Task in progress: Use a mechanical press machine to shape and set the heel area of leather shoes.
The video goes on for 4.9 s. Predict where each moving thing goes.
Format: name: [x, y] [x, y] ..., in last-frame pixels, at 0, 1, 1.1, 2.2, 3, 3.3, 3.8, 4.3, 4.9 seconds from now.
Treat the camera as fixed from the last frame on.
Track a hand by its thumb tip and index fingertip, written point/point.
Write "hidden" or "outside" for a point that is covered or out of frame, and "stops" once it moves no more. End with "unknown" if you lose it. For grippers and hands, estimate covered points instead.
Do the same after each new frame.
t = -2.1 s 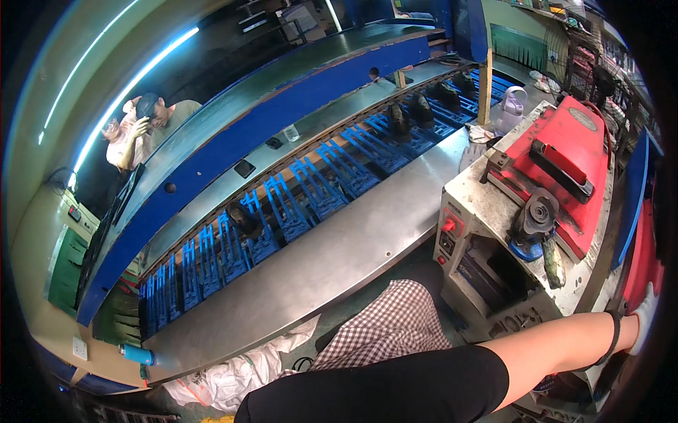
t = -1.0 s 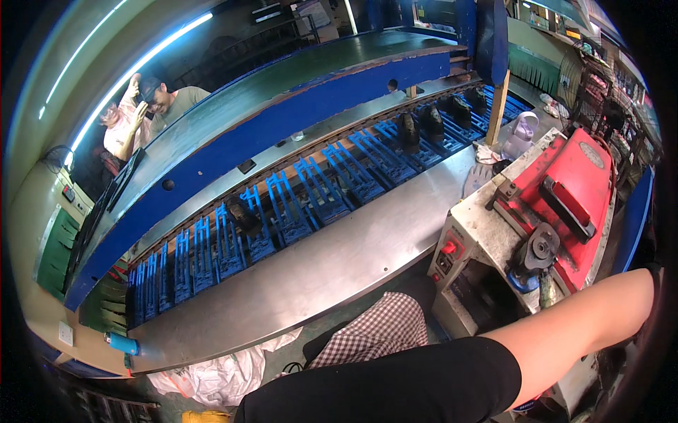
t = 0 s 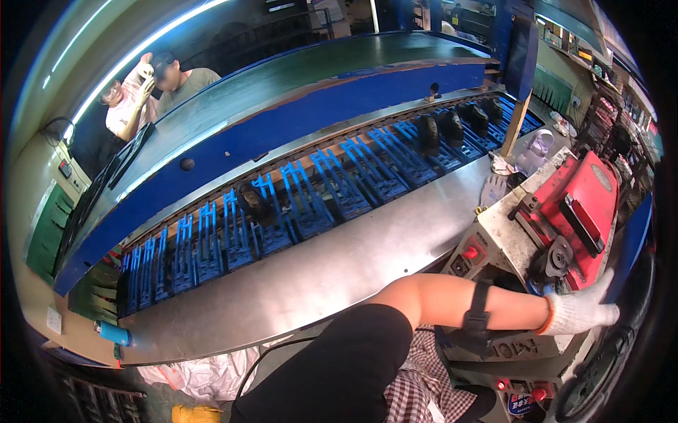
black leather shoe on a last: hidden [505, 263] [502, 263] [508, 284] [484, 264] [476, 259] [436, 248] [425, 238] [403, 151]
left hand: [613, 310]/[608, 267] [494, 289]/[490, 252] [493, 287]/[489, 252] [482, 314]/[480, 242] [462, 278]/[466, 233] [456, 275]/[464, 236] [410, 231]/[432, 239] [401, 256]/[414, 250] [411, 144]/[407, 145]

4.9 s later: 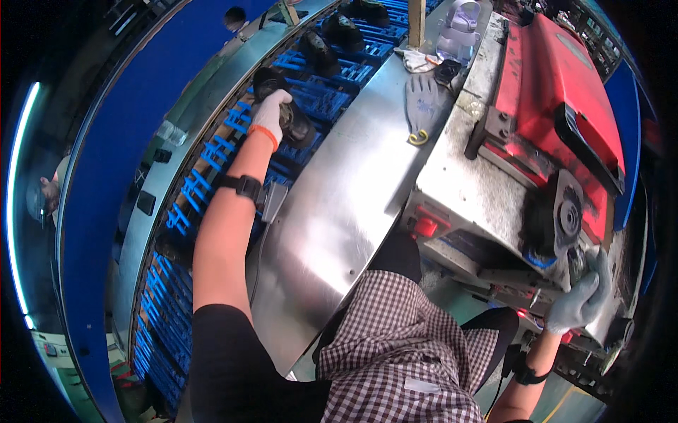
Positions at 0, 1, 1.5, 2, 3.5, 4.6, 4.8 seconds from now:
black leather shoe on a last: [175, 249] [185, 206] [195, 225] [185, 225] [645, 235] hidden hidden
cam lock lever with taped handle: [618, 342] [618, 342] [618, 342] [618, 342] [618, 342] [622, 335] [622, 328]
left hand: [288, 94]/[286, 97] [199, 200]/[171, 216] [194, 208]/[183, 202] [191, 215]/[173, 200] unknown

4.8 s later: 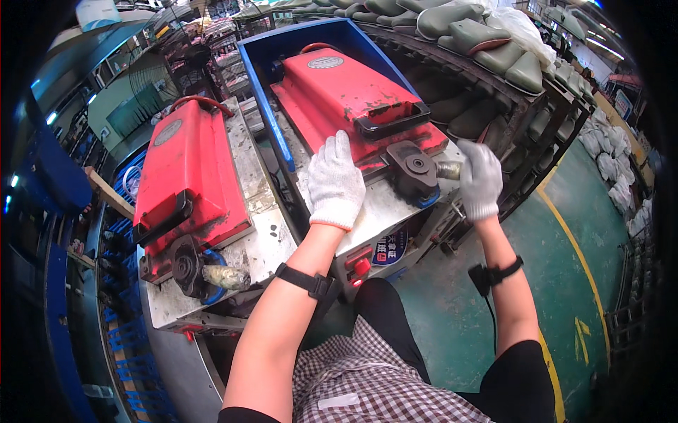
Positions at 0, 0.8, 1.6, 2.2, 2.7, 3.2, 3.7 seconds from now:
left hand: [345, 164]/[339, 134] [195, 221]/[184, 224] [201, 217]/[192, 220] [193, 216]/[185, 222] [193, 210]/[184, 220] [190, 199]/[185, 219] [193, 209]/[183, 221]
right hand: [467, 163]/[461, 149] [209, 287]/[192, 250] [213, 283]/[199, 248] [208, 280]/[193, 247] stops

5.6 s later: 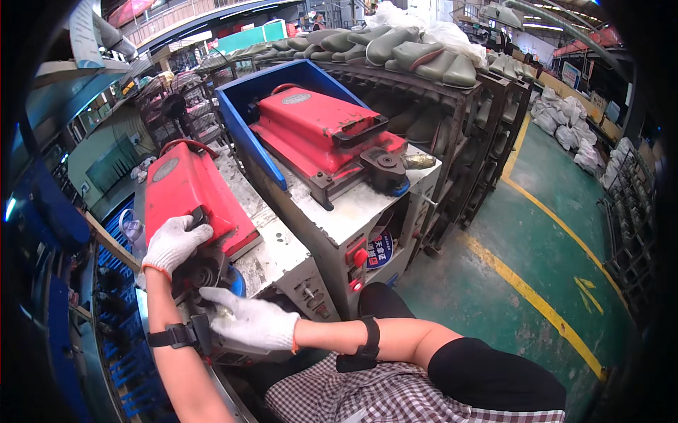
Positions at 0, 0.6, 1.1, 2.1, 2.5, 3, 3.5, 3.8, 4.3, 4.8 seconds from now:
black leather shoe on a last: hidden hidden [184, 210] [162, 305] [179, 367] [194, 361] [190, 381] [167, 399] hidden hidden
red press lid with black handle: [193, 199] [186, 204] [135, 125] [137, 162] stops
left hand: [207, 230]/[197, 237] [179, 220]/[177, 206] [126, 157]/[113, 117] [127, 321]/[130, 293] [145, 384]/[150, 357] [185, 398]/[159, 371] [193, 410]/[178, 388] [169, 415]/[163, 398] [124, 377]/[118, 380] [137, 411]/[133, 411]
right hand: [218, 323]/[209, 288] [210, 343]/[190, 306] [185, 227]/[189, 202] [192, 277]/[170, 269] [209, 357]/[197, 352] [224, 348]/[203, 379] [223, 358]/[212, 368] [208, 376]/[182, 348] [254, 271]/[241, 257] [248, 270]/[240, 254]

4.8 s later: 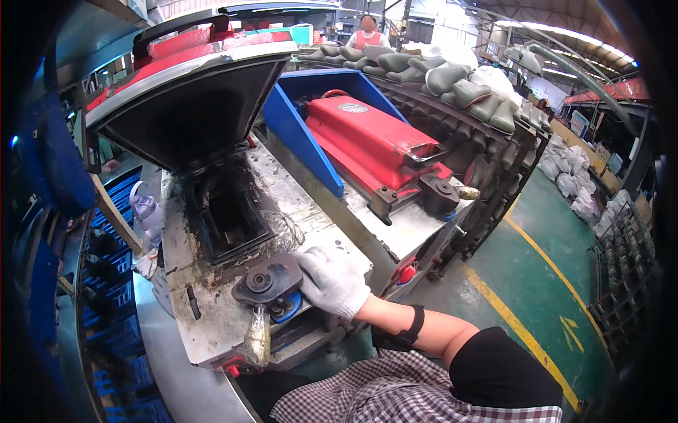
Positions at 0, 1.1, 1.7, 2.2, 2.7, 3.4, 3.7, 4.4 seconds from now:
black leather shoe on a last: hidden [174, 396] [219, 201] [223, 199] hidden hidden hidden hidden
red press lid with black handle: [189, 95] [189, 95] [189, 95] [203, 122] [222, 188] [231, 188] [230, 183] [222, 192]
cam lock lever with taped handle: [261, 296] [261, 296] [261, 296] [261, 296] [261, 296] [275, 287] [281, 275] [281, 275]
left hand: [118, 406]/[111, 403] [134, 412]/[146, 368] [102, 180]/[89, 132] [199, 36]/[209, 7] [232, 152]/[215, 152] [255, 236]/[236, 237] [250, 232]/[230, 233] [366, 182]/[361, 149]
right hand: [302, 274]/[296, 256] [209, 370]/[174, 308] [213, 180]/[220, 178] [204, 218]/[223, 192] [313, 307]/[298, 298] [315, 292]/[284, 304] [416, 223]/[410, 206] [453, 196]/[454, 197]

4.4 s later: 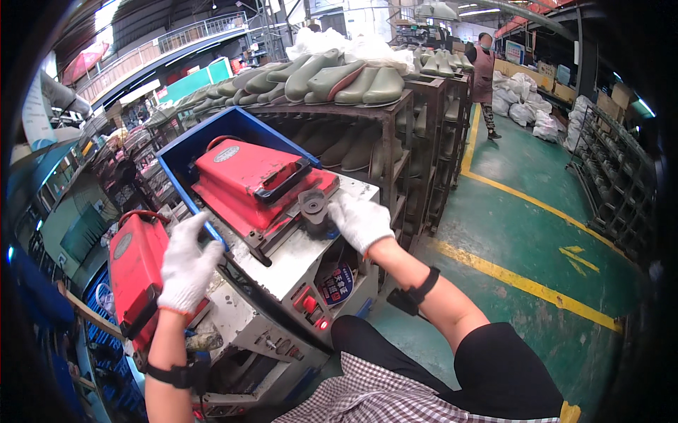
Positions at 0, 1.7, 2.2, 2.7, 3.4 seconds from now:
black leather shoe on a last: hidden [228, 270] [189, 403] outside outside
left hand: [215, 245]/[202, 215] [149, 288]/[146, 268] outside/[172, 410] outside outside
right hand: [333, 207]/[341, 205] [280, 252]/[254, 251] [217, 393]/outside outside outside

